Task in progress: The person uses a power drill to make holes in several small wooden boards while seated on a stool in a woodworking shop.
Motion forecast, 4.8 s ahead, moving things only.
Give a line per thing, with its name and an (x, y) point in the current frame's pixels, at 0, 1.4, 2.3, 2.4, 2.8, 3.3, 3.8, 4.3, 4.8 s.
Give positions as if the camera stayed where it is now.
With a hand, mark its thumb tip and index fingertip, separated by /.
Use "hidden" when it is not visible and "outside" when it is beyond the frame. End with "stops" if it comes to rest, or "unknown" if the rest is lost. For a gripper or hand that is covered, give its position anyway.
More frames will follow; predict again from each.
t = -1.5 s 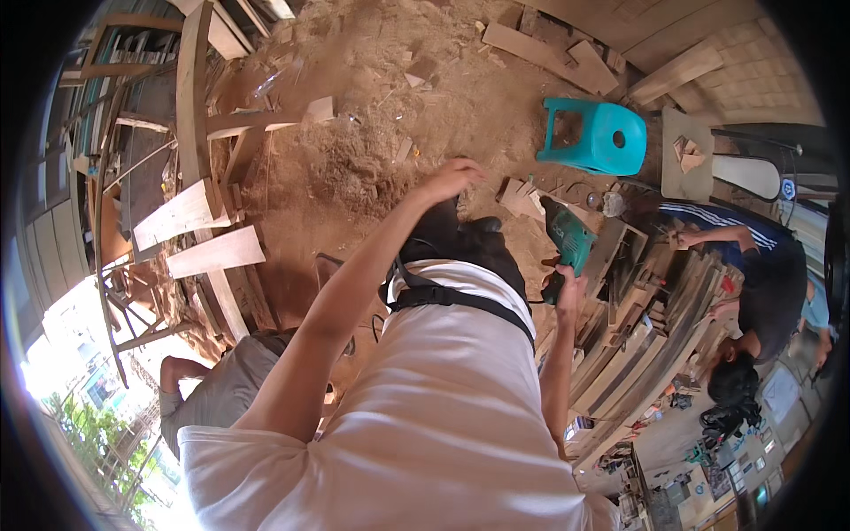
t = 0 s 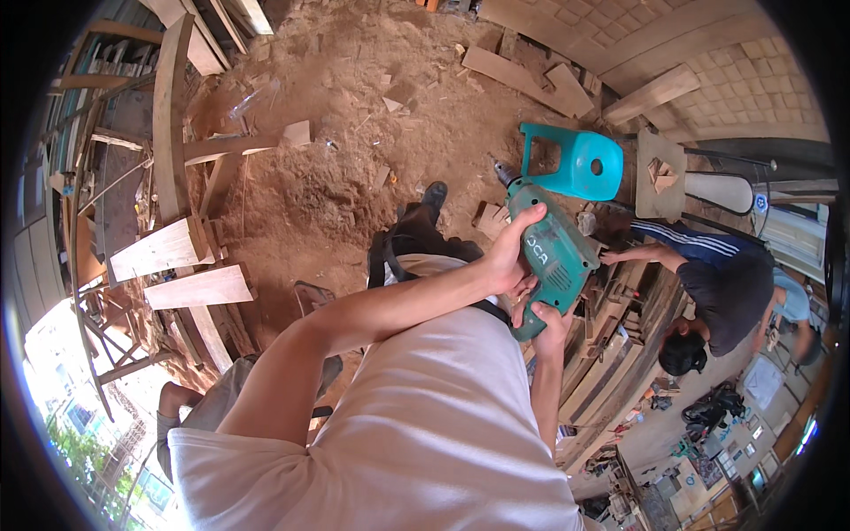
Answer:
green power drill: (551, 250) (542, 257) (542, 240) (543, 238) (544, 234) (539, 232) stops
left hand: (537, 202)/(561, 231) (531, 210)/(554, 226) (524, 191)/(546, 227) (525, 189)/(547, 228) (525, 187)/(549, 226) (518, 185)/(542, 224) (524, 193)/(544, 224) (527, 197)/(540, 221) (523, 197)/(532, 212)
right hand: (537, 305)/(532, 279) (523, 306)/(522, 290) (529, 290)/(523, 270) (531, 288)/(523, 268) (539, 281)/(526, 262) (536, 280)/(521, 261) (539, 278)/(523, 266) (541, 276)/(523, 266) (537, 271)/(524, 273)

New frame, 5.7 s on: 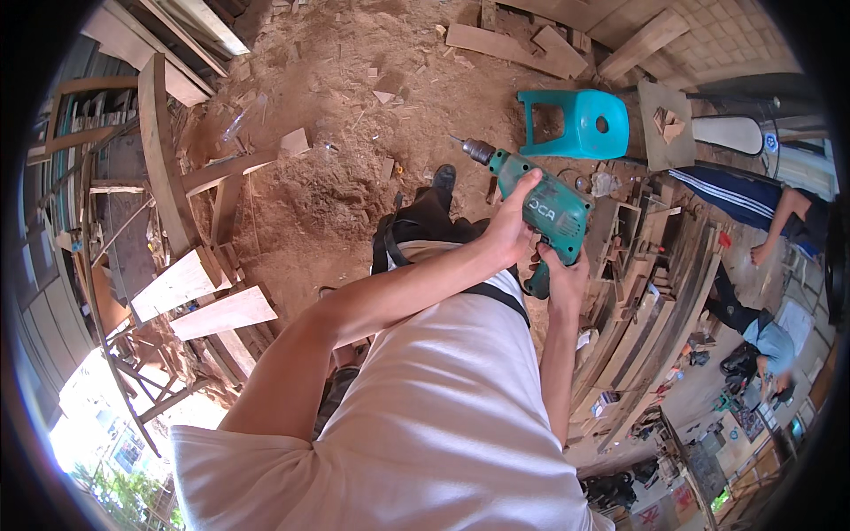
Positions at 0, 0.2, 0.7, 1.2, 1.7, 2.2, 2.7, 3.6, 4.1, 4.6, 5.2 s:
right hand: (540, 245)/(552, 235) (538, 244)/(548, 237) (558, 244)/(550, 243) (553, 247)/(546, 245) (561, 247)/(540, 244) (561, 238)/(541, 237) (562, 233)/(542, 233) (538, 243)/(544, 239) stops

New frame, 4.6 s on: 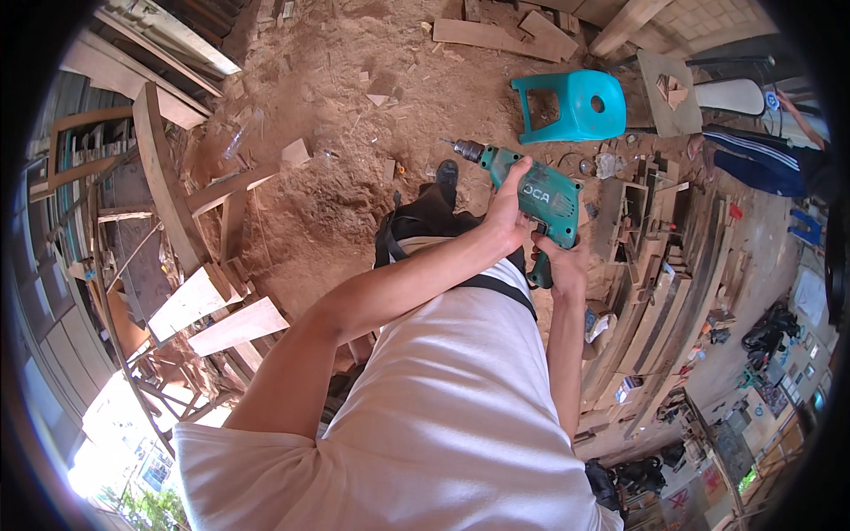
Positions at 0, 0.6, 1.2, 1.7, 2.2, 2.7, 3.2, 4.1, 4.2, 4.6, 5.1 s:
left hand: (527, 160)/(533, 167) (528, 161)/(534, 169) (527, 159)/(532, 166) (528, 160)/(530, 167) (527, 158)/(531, 165) (529, 157)/(534, 164) (537, 157)/(550, 172) (542, 149)/(563, 171) (541, 148)/(563, 170) (535, 143)/(558, 169) (532, 144)/(557, 167)
right hand: (534, 236)/(548, 225) (537, 234)/(557, 225) (533, 236)/(556, 222) (536, 233)/(555, 221) (534, 234)/(554, 218) (536, 233)/(554, 216) (552, 226)/(542, 226) (562, 219)/(545, 227) (561, 217)/(545, 226) (556, 214)/(540, 223) (553, 214)/(539, 222)

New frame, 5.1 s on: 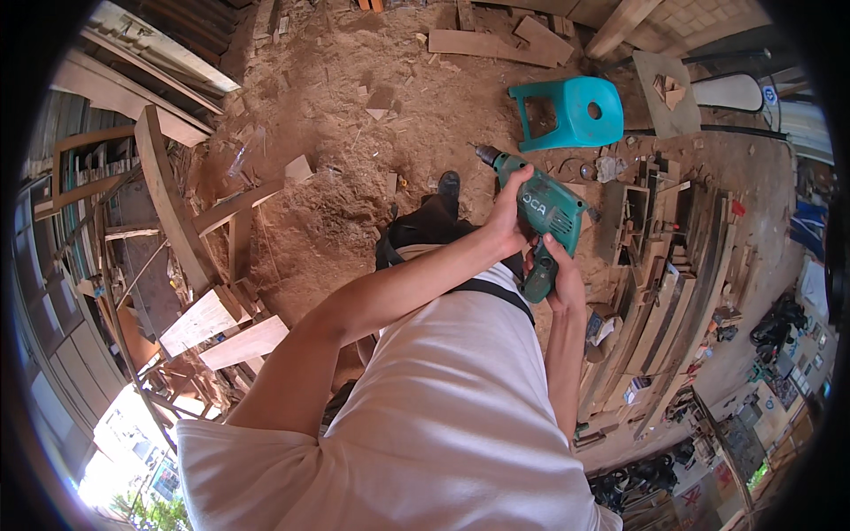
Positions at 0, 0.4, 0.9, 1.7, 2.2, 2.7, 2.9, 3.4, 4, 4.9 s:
green power drill: (547, 208) (547, 211) (542, 211) (534, 216) (531, 217) (542, 227) (546, 229) (531, 208) (531, 198) (575, 164)
left hand: (526, 165)/(552, 185) (528, 168)/(551, 188) (521, 172)/(540, 187) (516, 180)/(529, 191) (512, 181)/(530, 193) (528, 188)/(545, 213) (534, 190)/(547, 213) (517, 171)/(531, 185) (513, 161)/(529, 174) (562, 126)/(571, 142)
right hand: (549, 232)/(535, 240) (549, 239)/(536, 242) (541, 243)/(540, 242) (525, 253)/(539, 236) (522, 253)/(537, 237) (541, 258)/(529, 252) (543, 258)/(531, 253) (536, 234)/(527, 237) (528, 233)/(526, 230) (568, 197)/(584, 189)

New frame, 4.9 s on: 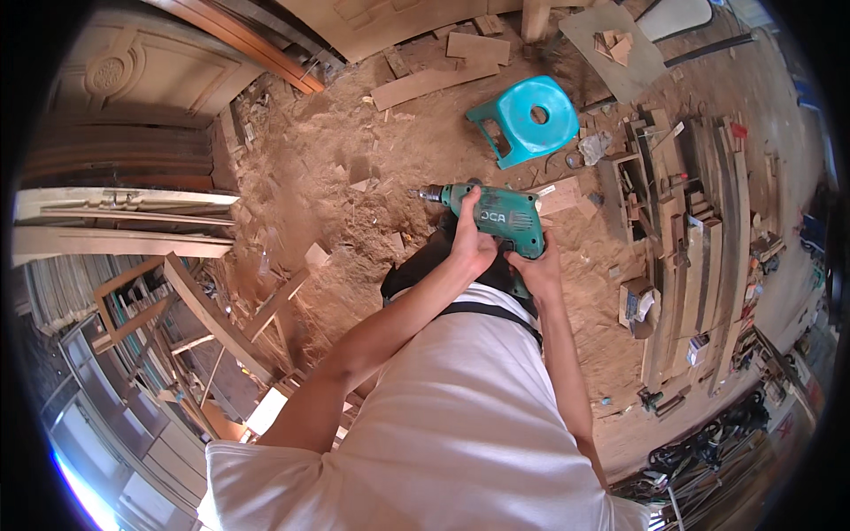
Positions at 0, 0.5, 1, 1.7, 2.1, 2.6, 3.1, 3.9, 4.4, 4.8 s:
green power drill: (505, 215) (507, 196) (493, 167) (485, 158) (478, 155) (470, 152) (467, 155) (468, 154) (474, 158) (475, 158)
left hand: (475, 189)/(498, 191) (476, 166)/(501, 173) (467, 135)/(493, 148) (457, 123)/(480, 135) (450, 123)/(480, 138) (442, 119)/(474, 136) (440, 124)/(473, 141) (439, 123)/(468, 133) (447, 126)/(477, 139) (452, 127)/(482, 143)
right hand: (506, 250)/(525, 232) (507, 232)/(524, 212) (499, 208)/(500, 204) (487, 195)/(498, 185) (489, 184)/(480, 187) (479, 180)/(472, 185) (474, 183)/(467, 189) (468, 192)/(476, 181) (479, 186)/(476, 188) (478, 188)/(472, 193)

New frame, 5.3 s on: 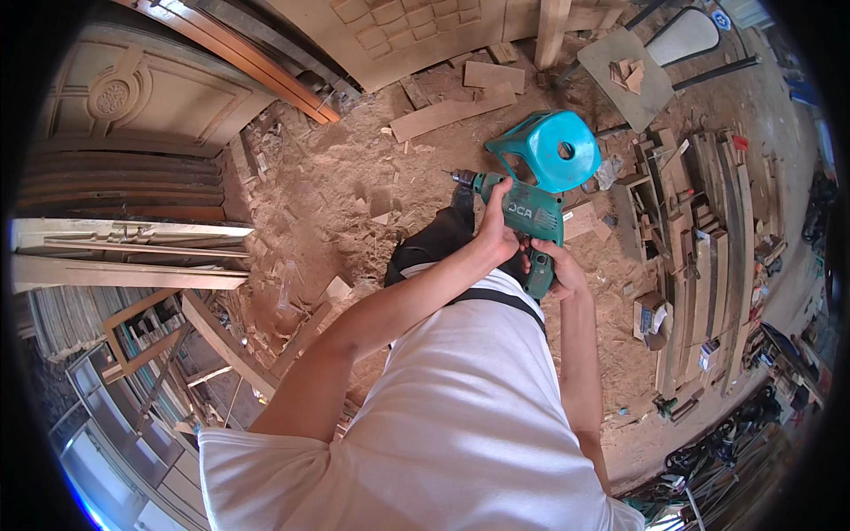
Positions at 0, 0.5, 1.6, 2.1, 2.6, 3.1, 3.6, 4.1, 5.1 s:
green power drill: (529, 211) (525, 209) (583, 250) (533, 356) (521, 326) (577, 295) (590, 281) (608, 268) (649, 244)
turquoise plastic stool: (550, 150) (550, 150) (550, 150) (550, 150) (550, 150) (550, 150) (589, 141) (589, 124) (579, 125)
left hand: (505, 179)/(533, 194) (503, 178)/(530, 193) (531, 216)/(536, 208) (384, 199)/(378, 197) (445, 157)/(441, 149) (535, 211)/(531, 209) (563, 192)/(561, 189) (573, 155)/(576, 152) (582, 176)/(574, 166)
right hand: (534, 239)/(525, 245) (532, 237)/(524, 242) (575, 265)/(569, 264) (516, 341)/(510, 345) (514, 324)/(507, 333) (573, 298)/(569, 310) (586, 285)/(582, 296) (606, 273)/(603, 281) (652, 252)/(651, 260)

